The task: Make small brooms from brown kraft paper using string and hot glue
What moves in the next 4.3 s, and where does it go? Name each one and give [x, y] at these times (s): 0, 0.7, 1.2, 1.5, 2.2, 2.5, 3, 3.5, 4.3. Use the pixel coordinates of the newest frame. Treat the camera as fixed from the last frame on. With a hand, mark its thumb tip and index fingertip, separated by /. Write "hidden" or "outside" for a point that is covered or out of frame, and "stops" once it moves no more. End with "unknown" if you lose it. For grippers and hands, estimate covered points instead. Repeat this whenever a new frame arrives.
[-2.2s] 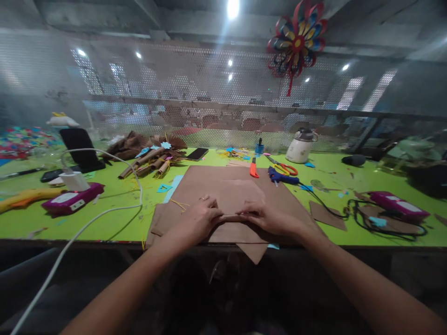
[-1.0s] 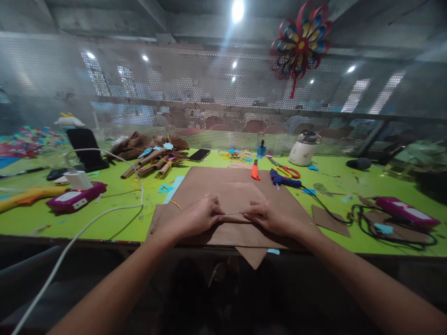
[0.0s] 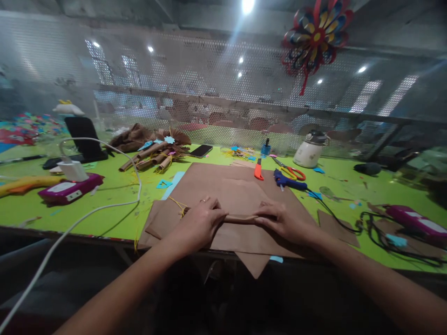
rolled brown paper broom with yellow string: [232, 219] [231, 217] [233, 217] [233, 217] [230, 216] [229, 215] [230, 212] [228, 211] [226, 210]
left hand: [226, 218]/[228, 221] [228, 217]/[229, 218] [229, 216]/[224, 223] [228, 214]/[223, 223] [221, 214]/[221, 221] [222, 214]/[220, 220] [220, 210]/[222, 217] [223, 208]/[223, 216] [224, 209]/[221, 215]
right hand: [256, 219]/[251, 220] [240, 218]/[247, 222] [258, 218]/[261, 227] [258, 224]/[256, 222] [256, 219]/[251, 219] [267, 218]/[260, 220] [268, 211]/[258, 209] [262, 220]/[251, 211] [255, 215]/[254, 214]

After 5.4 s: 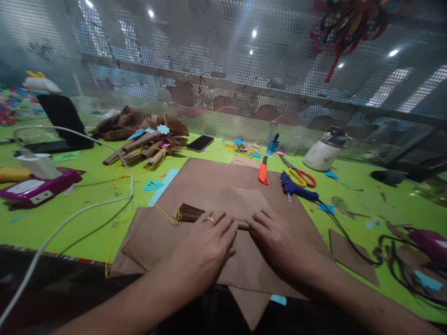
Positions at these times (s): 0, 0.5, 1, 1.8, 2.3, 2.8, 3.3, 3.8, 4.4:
rolled brown paper broom with yellow string: [227, 221] [228, 221] [228, 217] [229, 215] [231, 215] [227, 213] [225, 211] [225, 209] [226, 214]
left hand: [235, 247]/[240, 230] [250, 271]/[249, 229] [257, 265]/[254, 223] [251, 246]/[243, 213] [229, 218]/[237, 219] [221, 208]/[227, 205] [218, 214]/[224, 209] [220, 209]/[225, 211] [217, 216]/[224, 215]
right hand: [255, 231]/[247, 232] [257, 244]/[246, 226] [259, 245]/[250, 217] [274, 241]/[266, 220] [259, 223]/[251, 223] [257, 216]/[255, 221] [256, 211]/[255, 216] [258, 215]/[254, 213] [259, 220]/[260, 225]

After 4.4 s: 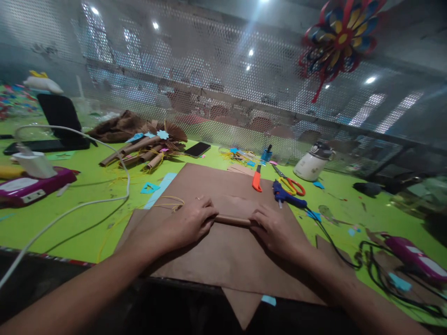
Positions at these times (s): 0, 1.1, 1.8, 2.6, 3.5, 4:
rolled brown paper broom with yellow string: [221, 219] [224, 221] [227, 220] [226, 216] [225, 209] [225, 211]
left hand: [213, 220]/[219, 219] [218, 219]/[219, 222] [217, 217]/[218, 224] [222, 221]/[222, 219] [219, 206]/[220, 213] [222, 211]/[226, 215]
right hand: [253, 225]/[253, 230] [253, 220]/[245, 209] [266, 234]/[255, 222] [253, 242]/[246, 218] [244, 230]/[245, 206] [248, 210]/[242, 210]

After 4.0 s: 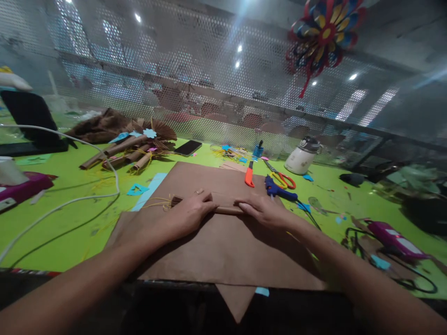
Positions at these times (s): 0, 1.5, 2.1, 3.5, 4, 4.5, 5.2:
rolled brown paper broom with yellow string: [218, 209] [220, 209] [218, 208] [218, 204] [217, 204] [216, 193] [218, 188]
left hand: [214, 209]/[219, 212] [214, 209]/[221, 213] [210, 209]/[219, 209] [211, 204]/[212, 207] [211, 201]/[212, 204] [222, 200]/[225, 203] [223, 190]/[225, 186]
right hand: [241, 207]/[235, 207] [251, 216]/[250, 213] [250, 211]/[245, 207] [242, 210]/[239, 211] [236, 209]/[235, 210] [238, 207]/[231, 205] [245, 203]/[237, 199]

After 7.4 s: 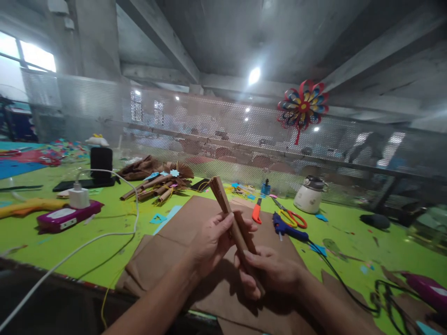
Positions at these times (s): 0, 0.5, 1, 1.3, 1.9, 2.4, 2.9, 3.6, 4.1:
rolled brown paper broom with yellow string: [236, 233] [231, 231] [232, 230] [231, 228] [234, 230] [227, 232] [227, 226] [229, 227] [231, 219]
left hand: [234, 216]/[242, 214] [221, 204]/[229, 204] [224, 205]/[226, 209] [228, 206]/[228, 206] [230, 208]/[224, 209] [225, 210]/[220, 213] [225, 207]/[224, 210] [230, 211]/[232, 213] [238, 218]/[239, 218]
right hand: [246, 254]/[236, 269] [245, 255]/[237, 269] [239, 254]/[238, 268] [240, 252]/[246, 270] [246, 241]/[239, 258] [240, 250]/[233, 256] [238, 245]/[233, 253] [234, 250]/[228, 256] [237, 243]/[232, 252]

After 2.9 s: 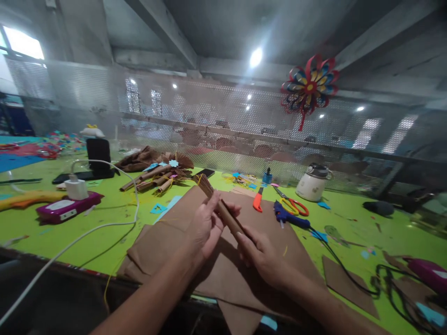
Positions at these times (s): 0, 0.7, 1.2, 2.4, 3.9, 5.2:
blue hot glue gun: [290, 218] [290, 218] [290, 218] [290, 218] [273, 200] [276, 207]
left hand: [223, 196]/[222, 199] [229, 200]/[231, 203] [237, 207]/[238, 207] [241, 205]/[235, 207] [237, 204]/[243, 208] [236, 200]/[244, 210]
right hand: [237, 234]/[232, 241] [233, 238]/[228, 245] [236, 232]/[232, 240] [276, 228]/[267, 227] [279, 209]/[274, 227] [280, 221]/[277, 228]

